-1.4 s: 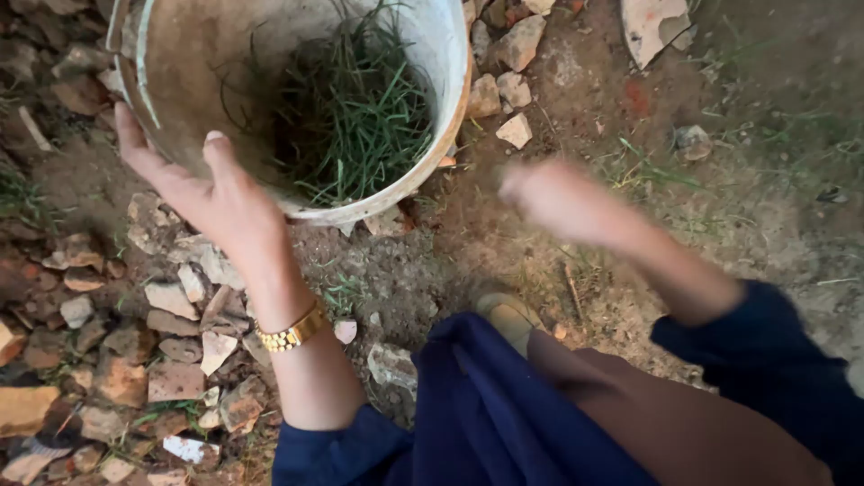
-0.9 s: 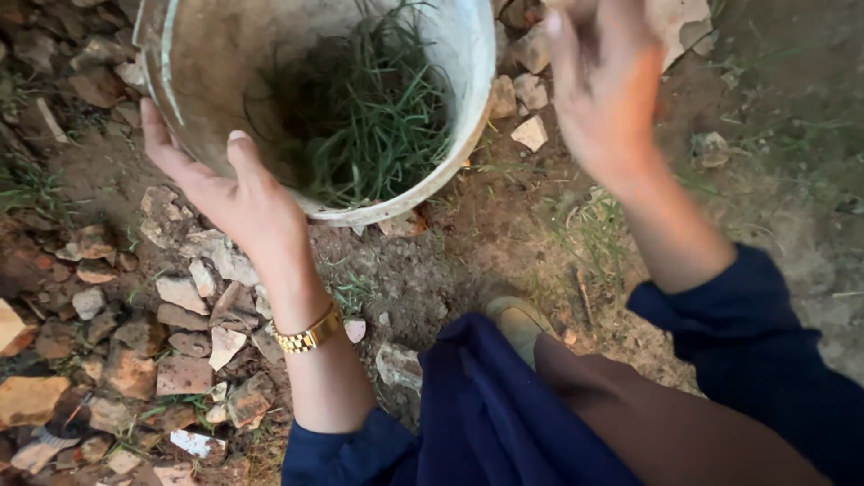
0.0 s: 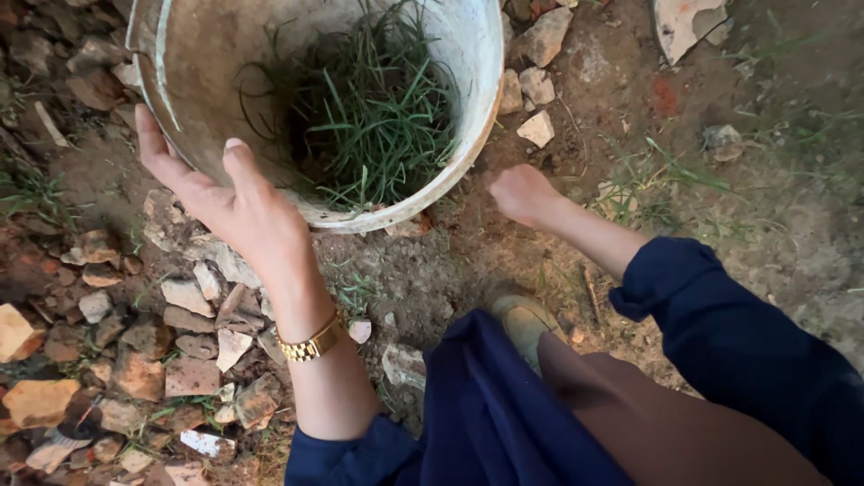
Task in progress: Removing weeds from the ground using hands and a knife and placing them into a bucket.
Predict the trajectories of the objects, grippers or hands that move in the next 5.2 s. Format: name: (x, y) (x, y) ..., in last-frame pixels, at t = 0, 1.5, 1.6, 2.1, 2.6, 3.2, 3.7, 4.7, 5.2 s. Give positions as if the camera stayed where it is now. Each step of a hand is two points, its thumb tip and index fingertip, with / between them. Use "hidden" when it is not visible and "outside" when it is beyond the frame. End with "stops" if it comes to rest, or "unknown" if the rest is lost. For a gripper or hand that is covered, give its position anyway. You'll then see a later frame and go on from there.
dirty white plastic bucket: (321, 101) (282, 86) (278, 83) (277, 78) (275, 70) (237, 179) stops
knife with yellow-green handle: hidden (482, 120) (482, 120) (482, 120) (482, 120) (677, 47) (782, 268) (830, 200) outside
left hand: (237, 151)/(152, 115) (219, 134)/(133, 95) (220, 132)/(130, 89) (203, 131)/(120, 84) (218, 136)/(143, 92) (438, 162)/(409, 189) (714, 241)/(738, 225) (633, 312)/(634, 305) (632, 316)/(628, 310)
right hand: (509, 197)/(507, 196) (568, 232)/(565, 236) (568, 232)/(566, 235) (567, 228)/(566, 213) (476, 133)/(481, 118) (621, 92)/(611, 81) (737, 312)/(729, 320) (723, 238)/(736, 239) (812, 154)/(780, 162)

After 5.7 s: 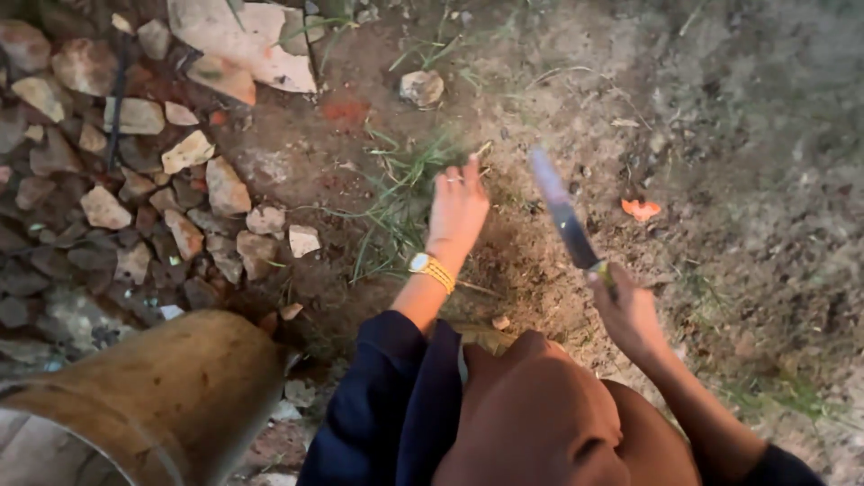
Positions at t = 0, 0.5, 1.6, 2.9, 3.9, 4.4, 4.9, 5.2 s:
knife with yellow-green handle: (572, 232) (559, 221) (552, 197) (530, 199) (521, 157) (523, 151) (505, 201) (523, 199)
bunch of long green weeds: (412, 182) (434, 169) (428, 167) (437, 157) (415, 151) (421, 148) (413, 145) (422, 147)
left hand: (470, 193)/(470, 165) (475, 203)/(473, 201) (457, 202)/(458, 205) (428, 175)/(426, 157) (417, 176)/(423, 175) (419, 190)/(425, 186) (437, 175)/(413, 174) (424, 175)/(419, 168)
right hand: (599, 272)/(610, 282) (577, 262)/(592, 263) (564, 239)/(581, 248) (549, 234)/(554, 251) (530, 205)/(531, 206) (536, 202)/(538, 206) (537, 237)/(547, 236) (541, 241)/(549, 251)

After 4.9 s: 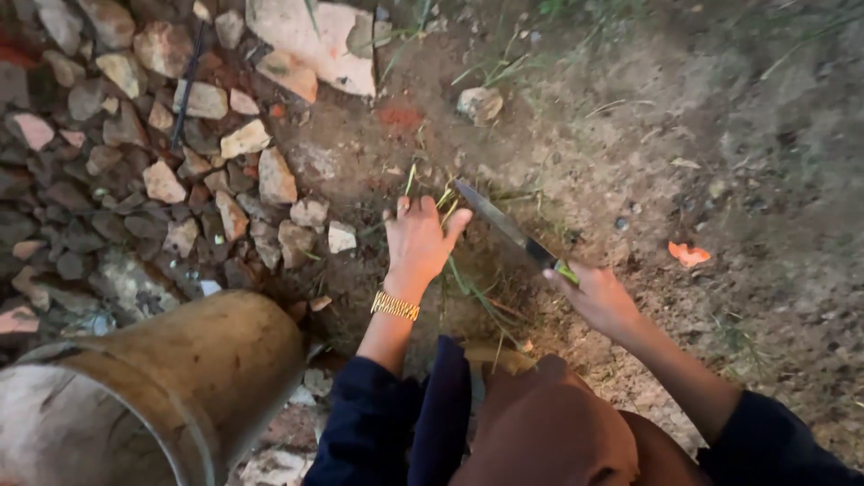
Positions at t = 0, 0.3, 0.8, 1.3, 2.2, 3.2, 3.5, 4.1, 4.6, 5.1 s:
knife with yellow-green handle: (520, 238) (538, 236) (558, 206) (513, 233) (523, 205) (534, 173) (550, 187) (525, 227) (540, 211) (547, 194)
bunch of long green weeds: (429, 196) (436, 193) (434, 194) (426, 188) (391, 165) (444, 185) (457, 212) (461, 222) (446, 228) (451, 187)
left hand: (454, 211)/(432, 210) (442, 210)/(438, 203) (439, 210)/(435, 208) (431, 207)/(426, 208) (391, 182)/(400, 194) (431, 219)/(433, 217) (458, 220)/(445, 206) (458, 258)/(457, 247) (444, 267)/(431, 251) (492, 213)/(420, 179)
right hand: (551, 274)/(561, 273) (555, 278)/(564, 287) (566, 247)/(577, 255) (554, 247)/(565, 245) (539, 225)/(550, 226) (547, 214)/(564, 222) (568, 223)/(587, 234) (565, 255)/(570, 239) (579, 246)/(605, 237) (574, 230)/(595, 234)

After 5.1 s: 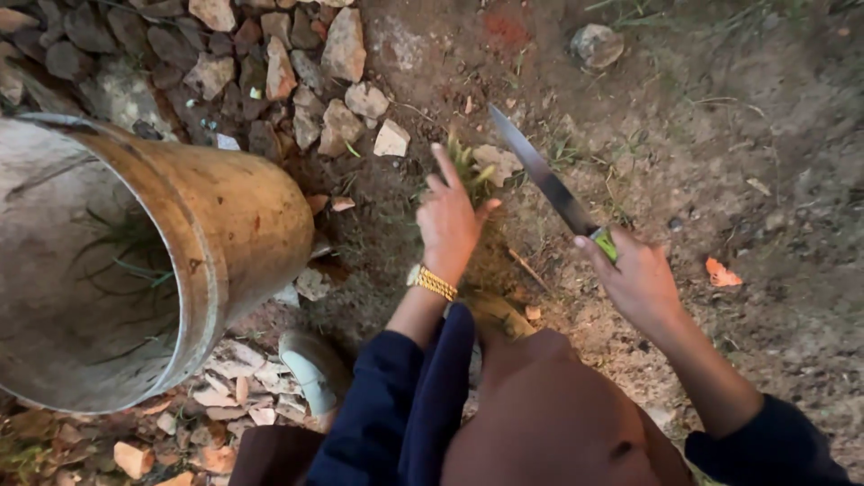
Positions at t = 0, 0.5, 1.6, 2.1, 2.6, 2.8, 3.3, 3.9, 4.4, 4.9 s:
knife with yellow-green handle: (562, 200) (555, 195) (528, 238) (545, 230) (529, 215) (513, 218) (523, 241) (534, 225) (546, 228) (574, 191)
bunch of long green weeds: (466, 169) (497, 182) (434, 223) (435, 222) (424, 234) (463, 234) (425, 232) (394, 225) outside hidden
left hand: (500, 205)/(437, 152) (472, 202)/(473, 191) (452, 234)/(453, 236) (452, 242)/(452, 242) (425, 253)/(423, 267) (492, 250)/(458, 271) (443, 247)/(446, 250) (402, 240)/(404, 244) outside (68, 327)/(42, 316)
right hand: (581, 242)/(597, 250) (574, 244)/(593, 253) (582, 267)/(598, 262) (575, 271)/(592, 249) (561, 256)/(573, 249) (545, 256)/(563, 260) (563, 279)/(573, 268) (559, 275)/(576, 273) (560, 273)/(569, 258) (588, 241)/(599, 256)

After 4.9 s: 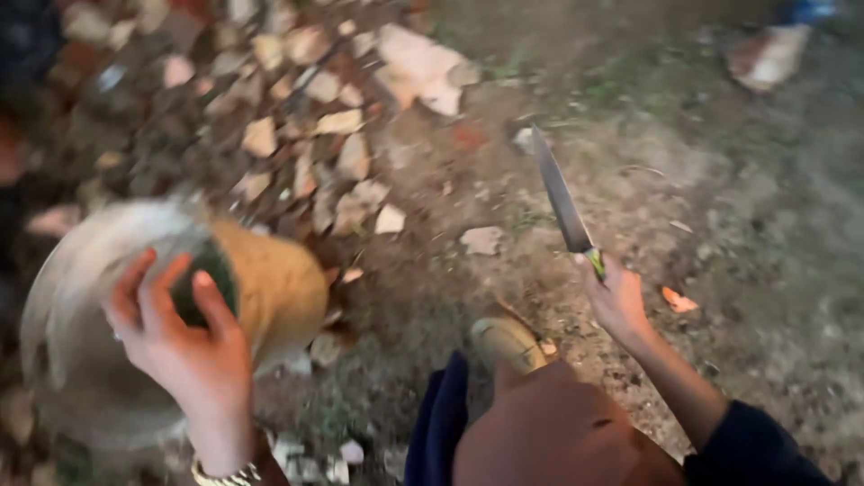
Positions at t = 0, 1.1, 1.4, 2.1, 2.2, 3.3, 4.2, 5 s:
knife with yellow-green handle: (570, 219) (639, 216) (657, 207) (668, 206) (666, 203) (643, 225) (645, 184) (574, 168)
small bunch of grass sprigs: hidden hidden hidden hidden hidden (549, 187) (558, 156) (509, 119)
left hand: (204, 279)/(192, 269) (576, 191)/(581, 168) (575, 191)/(575, 175) (565, 207)/(559, 211) (579, 202)/(572, 206) (547, 191)/(540, 199) (559, 156)/(555, 145) (504, 124)/(498, 122)
right hand: (585, 259)/(597, 274) (646, 253)/(653, 267) (646, 251)/(653, 270) (653, 249)/(663, 271) (655, 250)/(663, 270) (640, 267)/(653, 275) (632, 226)/(641, 234) (556, 221)/(559, 230)

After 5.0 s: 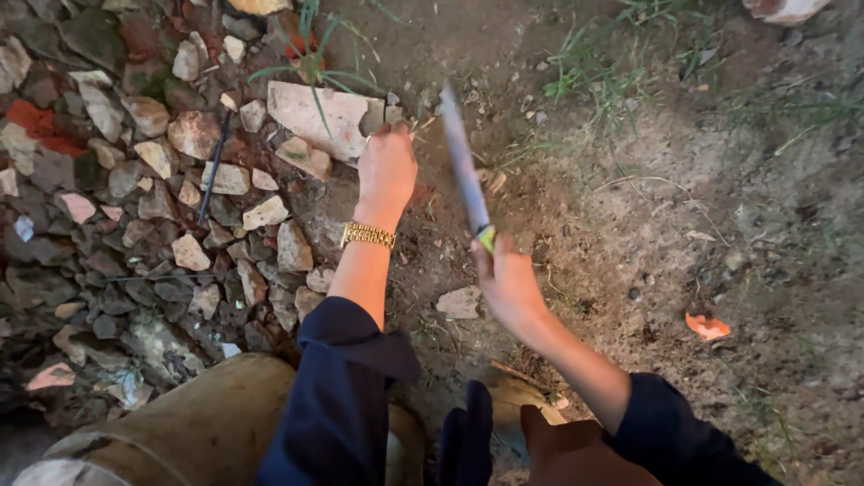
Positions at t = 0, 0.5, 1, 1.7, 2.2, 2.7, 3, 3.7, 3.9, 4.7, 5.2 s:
knife with yellow-green handle: (473, 196) (499, 161) (632, 175) (654, 161) (608, 185) (642, 170) (570, 209) (585, 176) stops
small bunch of grass sprigs: (416, 128) (388, 130) (467, 116) (518, 127) (518, 135) (522, 130) (510, 118) (496, 169) (498, 174) (492, 202) (488, 216)
left hand: (411, 135)/(405, 134) (386, 139)/(385, 139) (473, 128)/(458, 127) (537, 140)/(515, 133) (530, 147)/(506, 105) (521, 133)/(505, 130) (505, 138)/(496, 132) (494, 181)/(489, 168) (495, 182)/(492, 170) (490, 208)/(486, 197) (488, 220)/(484, 209)
right hand: (476, 246)/(485, 253) (495, 215)/(512, 220) (617, 215)/(614, 228) (629, 211)/(625, 221) (601, 220)/(613, 218) (618, 209)/(626, 220) (577, 237)/(587, 246) (682, 140)/(692, 124) (672, 167)/(660, 162) (639, 111)/(642, 103) (624, 66)/(630, 36)

